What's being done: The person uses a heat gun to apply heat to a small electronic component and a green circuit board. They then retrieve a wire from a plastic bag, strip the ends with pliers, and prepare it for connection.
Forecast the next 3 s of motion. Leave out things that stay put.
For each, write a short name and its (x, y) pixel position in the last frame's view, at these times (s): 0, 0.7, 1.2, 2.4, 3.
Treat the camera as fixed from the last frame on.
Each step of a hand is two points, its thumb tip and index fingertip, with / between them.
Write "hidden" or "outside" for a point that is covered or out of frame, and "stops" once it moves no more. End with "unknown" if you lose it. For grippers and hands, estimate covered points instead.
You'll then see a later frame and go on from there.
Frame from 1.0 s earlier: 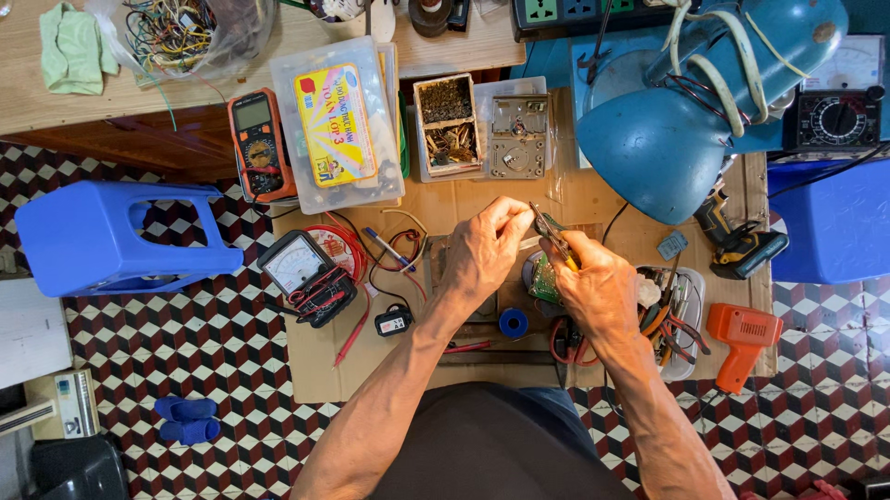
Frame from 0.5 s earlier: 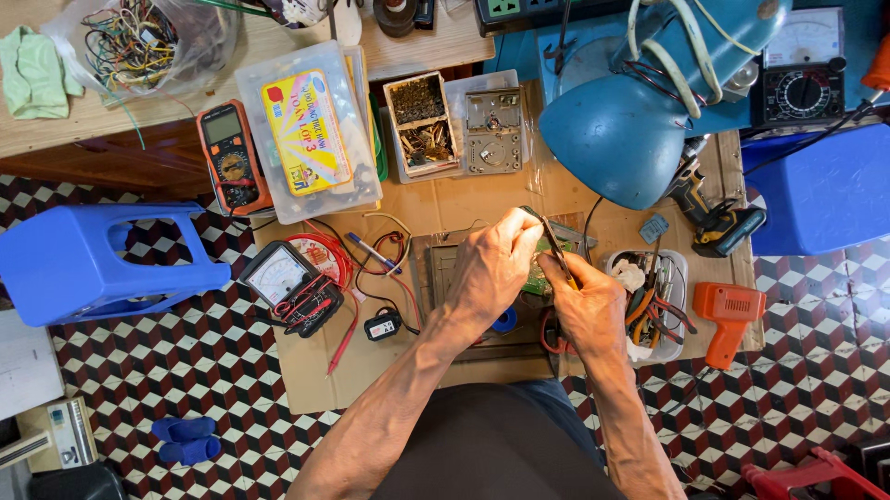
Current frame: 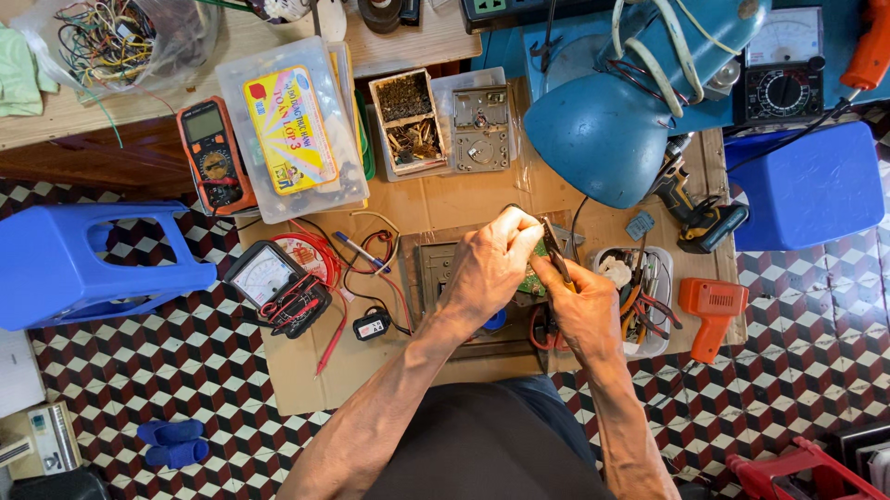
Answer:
yellow-handled pliers: (555, 251) (550, 255) (553, 261) (651, 305) hidden
small electronic component: (538, 219) (521, 223) (529, 229) (485, 238) (512, 221)
left hand: (533, 229)/(532, 234) (516, 230)/(521, 240) (524, 237)/(534, 247) (471, 245)/(485, 255) (507, 221)/(495, 218)
right hand: (536, 263)/(536, 262) (551, 268)/(559, 243) (542, 264)/(553, 249) (647, 300)/(657, 311) (536, 222)/(531, 206)

